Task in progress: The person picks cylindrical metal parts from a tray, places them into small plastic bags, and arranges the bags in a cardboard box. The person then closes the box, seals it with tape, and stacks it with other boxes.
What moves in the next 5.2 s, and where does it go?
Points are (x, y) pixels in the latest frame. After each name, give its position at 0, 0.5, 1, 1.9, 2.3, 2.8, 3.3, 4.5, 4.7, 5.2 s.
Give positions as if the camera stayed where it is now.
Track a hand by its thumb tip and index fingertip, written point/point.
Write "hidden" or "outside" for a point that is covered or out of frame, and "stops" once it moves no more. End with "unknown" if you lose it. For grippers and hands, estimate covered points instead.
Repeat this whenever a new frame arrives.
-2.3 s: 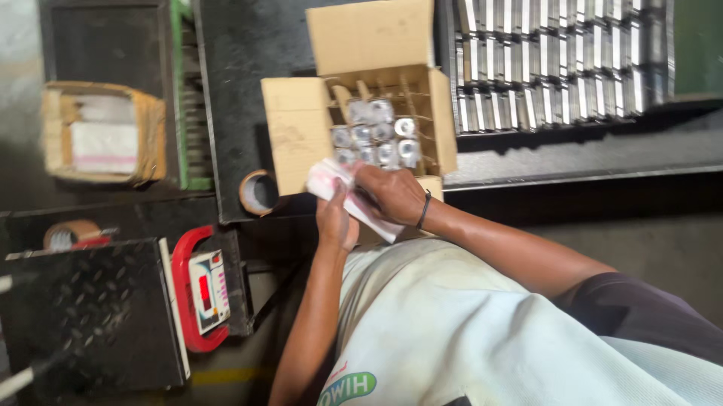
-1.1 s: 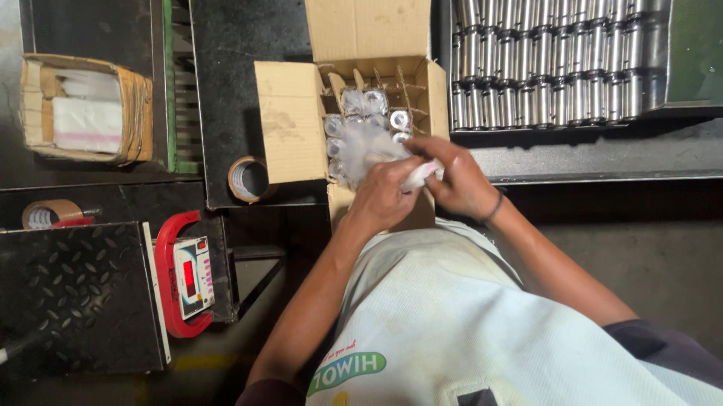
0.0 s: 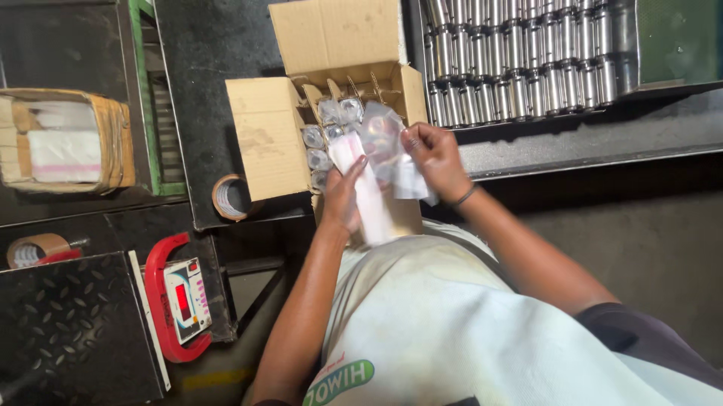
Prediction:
stack of pink-striped plastic bags: (361, 186) (334, 162) (354, 163) (323, 210) (322, 211) (335, 193) (322, 162) (305, 224) (305, 227) (318, 192)
steel cylinder: hidden hidden (396, 161) (372, 97) (377, 105) (365, 100) stops
steel cylinder: hidden hidden hidden hidden hidden hidden hidden (312, 123) (307, 106) (299, 113)
small clear plastic bag: (391, 152) (370, 154) (375, 156) (363, 99) (379, 105) (365, 100) stops
small clear plastic bag: hidden hidden hidden hidden hidden (359, 153) (322, 165) (320, 143) (308, 108) hidden
left hand: (363, 161)/(364, 148) (352, 164)/(339, 171) (365, 153)/(366, 149) (320, 173)/(324, 178) (324, 179)/(326, 178) (330, 163)/(330, 154) (340, 166)/(326, 170) (293, 189)/(300, 198) (300, 197)/(305, 195) (315, 165)/(316, 160)
right hand: (399, 136)/(402, 149) (419, 95)/(440, 70) (414, 168)/(415, 159) (379, 109)/(380, 90) (370, 99)/(371, 75) (364, 140)/(364, 140) (409, 111)/(428, 84) (305, 111)/(300, 88) (299, 104)/(294, 88) (342, 147)/(345, 149)

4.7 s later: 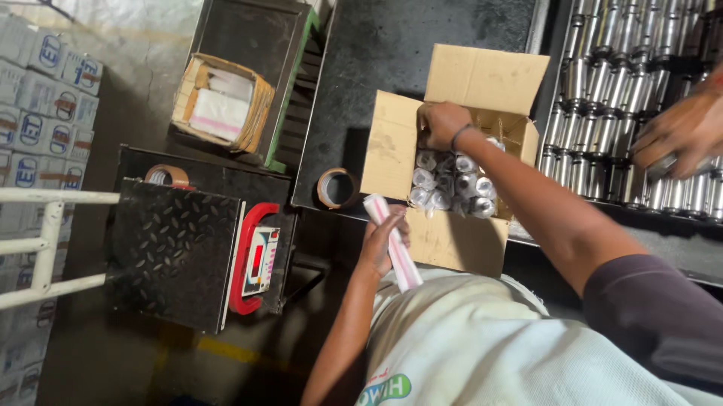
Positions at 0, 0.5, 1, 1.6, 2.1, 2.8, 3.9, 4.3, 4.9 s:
stack of pink-striped plastic bags: (392, 240) (413, 214) (430, 190) (452, 180) (418, 202) (392, 231) (435, 186) (448, 188) (485, 208)
steel cylinder: hidden hidden hidden (561, 172) (455, 209) (431, 123) stops
steel cylinder: hidden hidden hidden hidden hidden hidden hidden (578, 165) (487, 192)
small clear plastic bag: hidden (450, 187) (455, 209) (481, 188) (451, 206) (432, 126) hidden hidden hidden
small clear plastic bag: hidden hidden hidden hidden hidden hidden (478, 217) (481, 195) (452, 193)
left hand: (398, 212)/(402, 212) (421, 189)/(420, 185) (444, 196)/(431, 195) (470, 180)/(456, 182) (430, 176)/(433, 183) (402, 203)/(402, 206) (461, 191)/(450, 188) (459, 194)/(443, 197) (486, 206)/(489, 200)
right hand: (423, 134)/(425, 120) (455, 181)/(455, 183) (529, 199)/(553, 188) (565, 169)/(569, 198) (462, 191)/(450, 196) (420, 108)/(440, 99) (485, 206)/(498, 194) (535, 183)/(562, 182) (495, 201)/(493, 181)

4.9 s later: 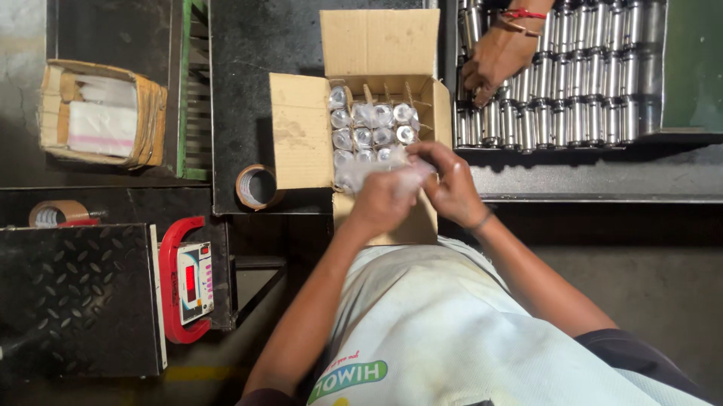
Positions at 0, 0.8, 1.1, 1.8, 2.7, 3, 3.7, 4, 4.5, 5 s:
stack of pink-striped plastic bags: (407, 180) (342, 201) (355, 179) (377, 173) (341, 200) (351, 213) (372, 192) (365, 165) (396, 174) (356, 208)
steel cylinder: (407, 164) (356, 93) stops
steel cylinder: hidden hidden hidden (508, 127) (414, 130) (378, 90) stops
steel cylinder: hidden hidden hidden hidden hidden hidden hidden (489, 125) (416, 166) (397, 93)
small clear plastic bag: hidden hidden (398, 182) (395, 163) (395, 121) (379, 89) hidden hidden hidden hidden
small clear plastic bag: hidden hidden hidden hidden hidden hidden (406, 190) (400, 175) (399, 171) (395, 95)
left hand: (407, 179)/(409, 172) (345, 182)/(349, 172) (376, 168)/(371, 169) (394, 176)/(385, 179) (341, 167)/(346, 177) (358, 194)/(364, 187) (396, 176)/(387, 168) (383, 169)/(370, 181) (405, 175)/(407, 162) (367, 184)/(369, 182)
right hand: (416, 171)/(411, 151) (366, 180)/(369, 165) (408, 173)/(417, 164) (479, 141)/(501, 144) (419, 143)/(419, 129) (390, 117)/(398, 65) (415, 184)/(411, 155) (461, 134)/(480, 139) (412, 180)/(406, 158) (406, 113)/(409, 72)

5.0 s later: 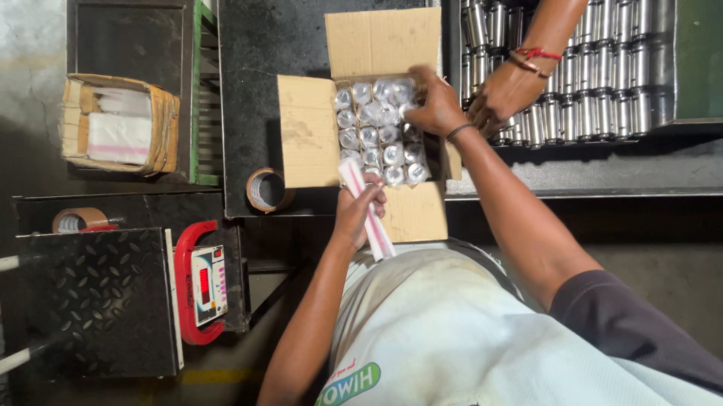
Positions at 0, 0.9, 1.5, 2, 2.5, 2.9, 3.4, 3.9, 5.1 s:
stack of pink-striped plastic bags: (366, 208) (376, 169) (404, 193) (388, 163) (381, 179) (366, 195) (390, 178) (386, 161) (359, 213)
steel cylinder: hidden hidden (433, 156) (458, 161) (439, 175) (423, 174) stops
steel cylinder: hidden hidden hidden hidden hidden hidden hidden (478, 133) (435, 153)
small clear plastic bag: hidden (390, 179) (376, 144) (454, 160) (442, 178) (409, 176) hidden hidden hidden
small clear plastic bag: hidden hidden hidden hidden hidden hidden (412, 187) (418, 162) (438, 158)
left hand: (376, 184)/(379, 182) (390, 176)/(380, 173) (398, 195)/(403, 184) (402, 162)/(399, 169) (413, 176)/(397, 176) (377, 173)/(373, 161) (410, 168)/(405, 165) (400, 160)/(391, 165) (365, 179)/(368, 191)
right hand: (415, 112)/(416, 71) (455, 157)/(479, 127) (440, 164)/(433, 170) (465, 147)/(448, 148) (430, 189)/(429, 173) (407, 164)/(418, 149) (416, 187)/(415, 154) (494, 137)/(485, 151) (426, 169)/(418, 146)

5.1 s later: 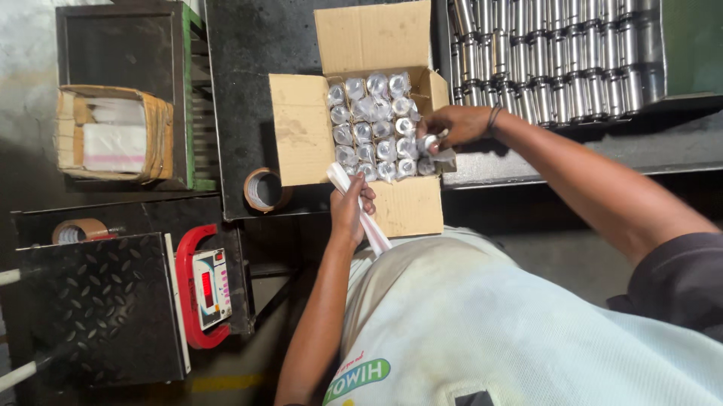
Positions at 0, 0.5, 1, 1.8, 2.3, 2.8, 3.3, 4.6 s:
stack of pink-striped plastic bags: (358, 208) (377, 191) (378, 170) (395, 178) (366, 210) (357, 217) (358, 210) (365, 161)
steel cylinder: hidden hidden hidden (426, 164) (421, 122) (421, 129) (425, 131) (420, 126)
small clear plastic bag: hidden hidden (407, 177) (408, 175) (417, 122) (419, 129) stops
left hand: (363, 174)/(366, 185) (370, 166)/(373, 154) (398, 173)/(389, 174) (412, 175)/(417, 167) (368, 174)/(372, 180) (354, 183)/(359, 191) (360, 178)/(364, 179) (382, 155)/(374, 169)
right hand: (423, 160)/(413, 138) (393, 174)/(391, 150) (425, 169)/(417, 139) (421, 175)/(416, 153) (417, 126)/(426, 113) (409, 123)/(420, 118) (431, 134)/(423, 110) (489, 94)/(490, 109)

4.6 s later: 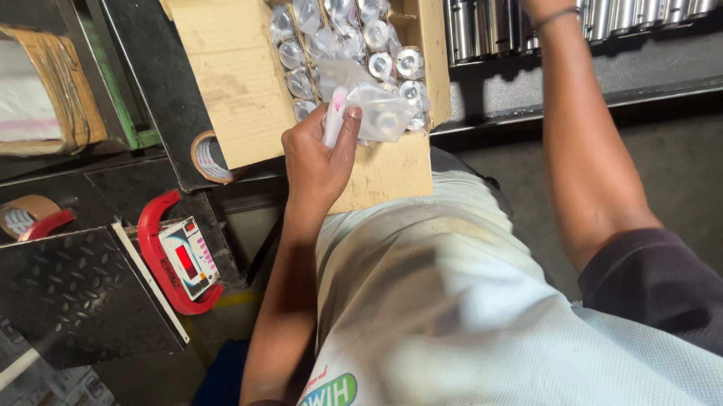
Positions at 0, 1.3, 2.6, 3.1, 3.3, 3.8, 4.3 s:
stack of pink-striped plastic bags: (334, 117) (331, 144) (368, 93) (387, 133) (363, 141) (298, 160) (316, 127)
steel cylinder: hidden hidden (488, 7) (419, 97) (409, 137) outside outside
small clear plastic bag: (371, 101) (402, 31) stops
small clear plastic bag: hidden hidden (406, 101) (379, 86) (406, 136) outside outside
left hand: (355, 109)/(347, 125) (345, 121)/(345, 107) (379, 94)/(374, 85) (393, 147)/(399, 126) (384, 110)/(388, 106) (310, 159)/(311, 163) (334, 128)/(336, 139)
right hand: outside/(503, 1) (373, 67)/(379, 30) (476, 23)/(503, 33) (434, 124)/(442, 97) (411, 115)/(404, 89) outside (459, 114)/(443, 111)

